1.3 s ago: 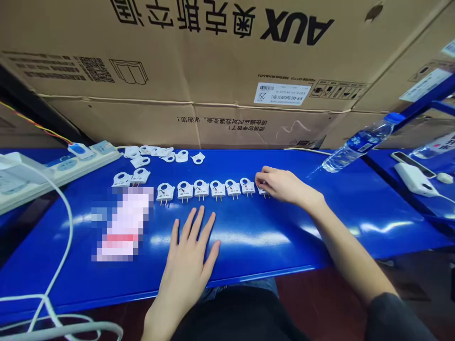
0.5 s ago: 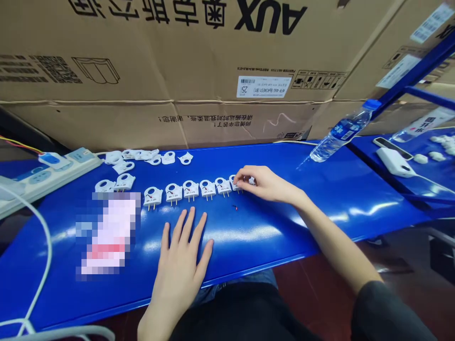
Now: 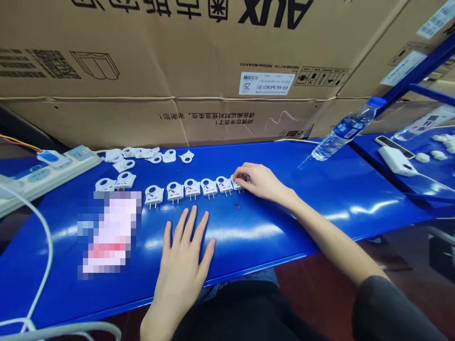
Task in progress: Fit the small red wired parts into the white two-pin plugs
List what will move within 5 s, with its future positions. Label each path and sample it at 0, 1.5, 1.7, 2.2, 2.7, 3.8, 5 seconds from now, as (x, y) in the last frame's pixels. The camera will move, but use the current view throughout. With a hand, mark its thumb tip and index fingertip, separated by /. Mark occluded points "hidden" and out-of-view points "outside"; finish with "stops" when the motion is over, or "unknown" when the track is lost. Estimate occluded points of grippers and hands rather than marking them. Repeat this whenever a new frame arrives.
right hand: (237, 179)/(234, 181) (220, 181)/(218, 183) (220, 183)/(219, 185) (225, 196)/(224, 198) (209, 184)/(208, 185) (221, 192)/(215, 196) (208, 194)/(206, 199)

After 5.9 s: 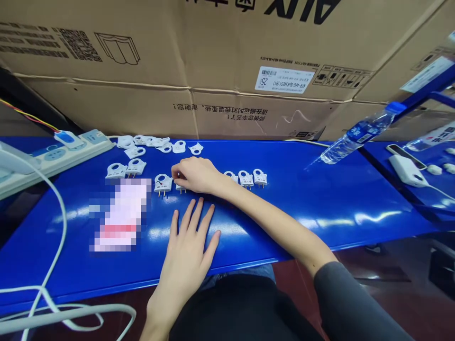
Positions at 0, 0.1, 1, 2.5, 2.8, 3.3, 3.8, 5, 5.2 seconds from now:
right hand: (179, 176)/(177, 178) (179, 175)/(177, 179) (221, 190)/(220, 193) (163, 176)/(160, 177) (182, 168)/(181, 172) (241, 202)/(236, 202) (241, 207)/(237, 200) (226, 221)/(220, 203) (228, 228)/(225, 207)

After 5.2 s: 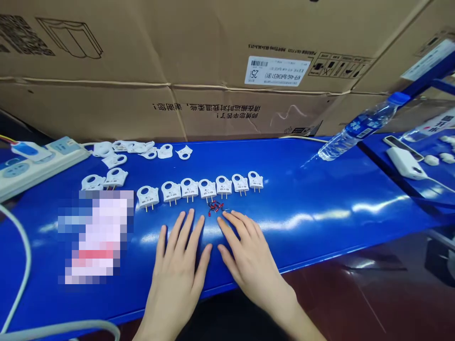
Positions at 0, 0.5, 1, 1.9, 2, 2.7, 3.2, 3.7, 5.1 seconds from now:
left hand: (207, 247)/(206, 216) (210, 246)/(207, 215) (210, 246)/(209, 214) (211, 245)/(210, 213) (211, 246)/(210, 213) (210, 246)/(210, 214) (210, 246)/(209, 214) (210, 247)/(208, 216) (207, 241)/(198, 210)
right hand: (222, 244)/(217, 219) (221, 243)/(222, 211) (220, 243)/(229, 207) (219, 241)/(228, 206) (219, 242)/(229, 206) (220, 241)/(229, 207) (222, 242)/(232, 203) (234, 237)/(246, 201) (219, 244)/(232, 199)

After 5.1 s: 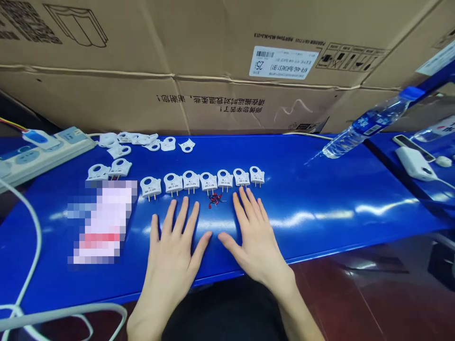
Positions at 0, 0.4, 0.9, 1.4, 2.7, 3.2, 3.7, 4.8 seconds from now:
white two-pin plug: (257, 176) (257, 176) (257, 176) (257, 176) (257, 176) (260, 176) (233, 214) (220, 220)

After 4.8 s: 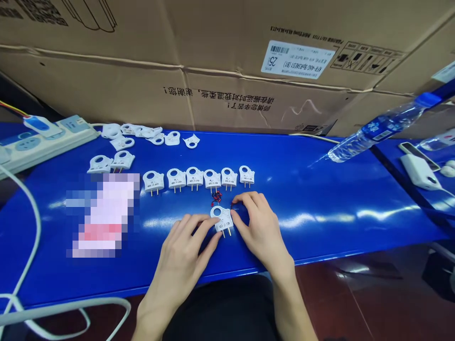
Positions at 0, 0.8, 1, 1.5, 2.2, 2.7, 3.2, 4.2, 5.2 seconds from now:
white two-pin plug: (222, 219) (224, 219) (224, 219) (223, 219) (223, 220) (222, 220) (221, 221) (222, 222) (264, 177)
small red wired part: (232, 205) (237, 207) (235, 207) (231, 207) (224, 215) (221, 216) (220, 216) (222, 221) hidden
right hand: (235, 209)/(231, 203) (239, 206)/(235, 209) (239, 208)/(233, 206) (240, 207)/(229, 207) (228, 215)/(224, 216) (226, 217)/(220, 218) (226, 217)/(218, 218) (225, 231)/(224, 227) (268, 180)/(268, 179)

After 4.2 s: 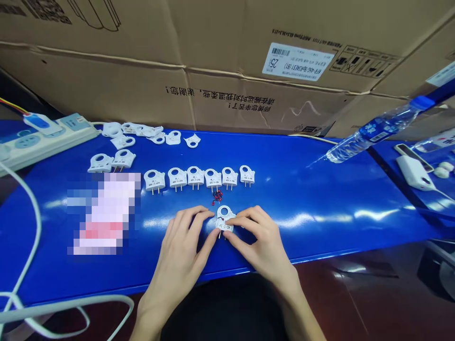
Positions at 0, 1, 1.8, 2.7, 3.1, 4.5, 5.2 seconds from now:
white two-pin plug: (225, 220) (266, 176) stops
white two-pin plug: (247, 174) (247, 174) (247, 176) (224, 222) stops
left hand: (216, 230)/(215, 216) (216, 230)/(215, 217) (216, 230)/(216, 216) (212, 229)/(217, 220) (219, 234)/(220, 227) stops
right hand: (227, 230)/(226, 225) (269, 180)/(269, 179) (256, 184)/(253, 176) (232, 230)/(230, 222) (235, 199)/(229, 197) (229, 201)/(227, 200) (231, 200)/(226, 202)

